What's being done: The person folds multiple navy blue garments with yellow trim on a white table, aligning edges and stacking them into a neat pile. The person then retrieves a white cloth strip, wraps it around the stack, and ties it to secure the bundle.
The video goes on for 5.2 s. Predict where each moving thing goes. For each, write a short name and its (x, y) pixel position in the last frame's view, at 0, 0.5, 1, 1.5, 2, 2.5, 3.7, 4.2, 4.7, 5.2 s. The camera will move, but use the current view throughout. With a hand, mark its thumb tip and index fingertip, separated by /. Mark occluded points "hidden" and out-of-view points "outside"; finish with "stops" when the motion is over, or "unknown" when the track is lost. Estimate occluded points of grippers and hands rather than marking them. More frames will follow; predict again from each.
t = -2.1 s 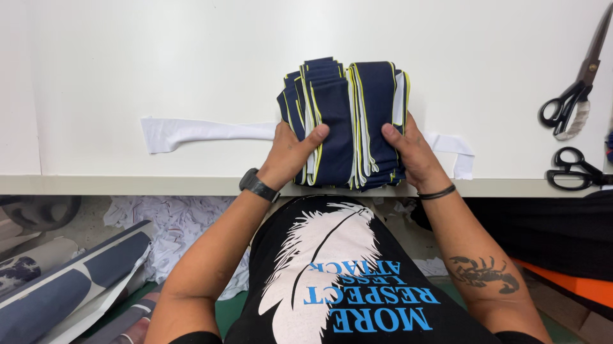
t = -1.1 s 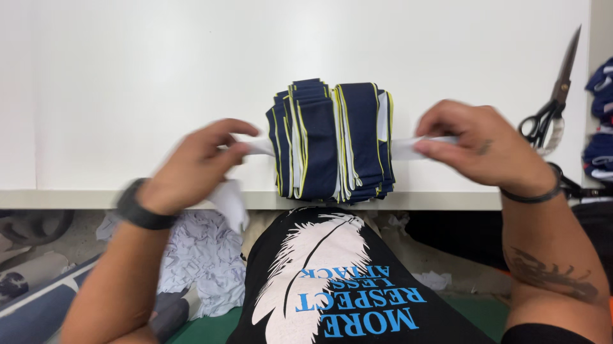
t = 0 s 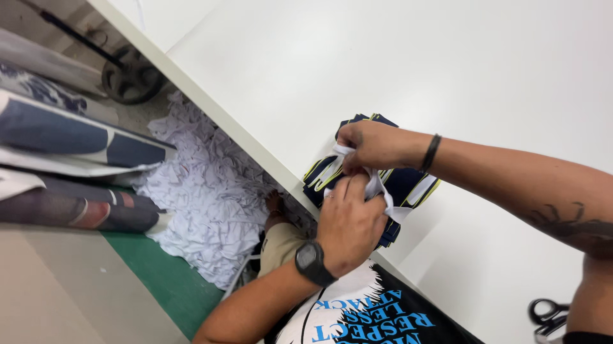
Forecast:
stack of navy garments with yellow trim: (372, 180) (359, 162) (365, 167) (361, 176) (363, 183) (362, 165) (362, 165) (378, 168) (378, 170) (381, 173)
white cloth strip: (369, 180) (367, 153) (389, 144) (381, 152) (369, 161) (369, 159) (358, 175) (373, 170) (377, 170) (382, 174)
left hand: (384, 216)/(382, 206) (357, 145)/(363, 150) (373, 160)/(380, 145) (377, 152)/(376, 145) (364, 156)/(357, 152) (300, 87)/(310, 110) (267, 137)/(269, 131) (344, 162)/(336, 155) (356, 178)/(338, 168) (362, 203)/(365, 203)
right hand: (343, 168)/(344, 161) (386, 176)/(378, 175) (386, 150)/(388, 168) (389, 159)/(390, 167) (391, 173)/(384, 169) (473, 176)/(447, 186) (474, 204)/(455, 205) (392, 183)/(401, 172) (409, 183)/(416, 182) (420, 178)/(414, 175)

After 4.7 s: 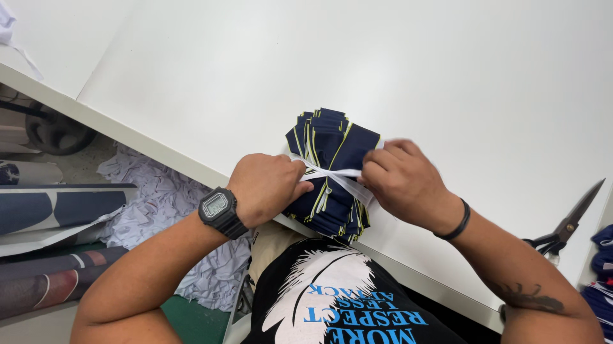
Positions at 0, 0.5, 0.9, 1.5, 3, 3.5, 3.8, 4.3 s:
stack of navy garments with yellow trim: (330, 174) (336, 174) (341, 173) (328, 176) (359, 173) (364, 167) (360, 164) (355, 184)
white cloth strip: (329, 173) (336, 174) (337, 174) (320, 178) (355, 151) (351, 169) (348, 160) (344, 169)
left hand: (311, 187)/(290, 180) (324, 209)/(327, 208) (312, 194)/(301, 180) (277, 146)/(268, 172) (347, 170)/(347, 161) (344, 173)/(344, 167) (345, 165)/(337, 161) (339, 190)/(332, 186)
right hand: (364, 180)/(370, 178) (375, 168)/(368, 167) (370, 177)/(369, 175) (381, 192)/(377, 187) (361, 167)/(356, 179) (352, 178)/(354, 183) (355, 175)/(356, 165) (348, 185)/(343, 180)

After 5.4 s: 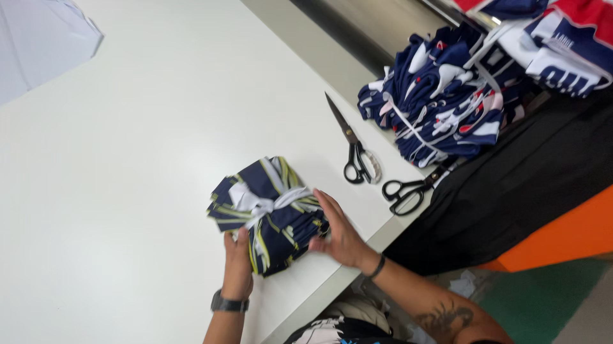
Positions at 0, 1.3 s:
stack of navy garments with yellow trim: (268, 215) outside
white cloth strip: (268, 204) outside
left hand: (242, 229)/(242, 222) (267, 131)/(252, 124)
right hand: (306, 249)/(317, 191) (282, 89)/(282, 69)

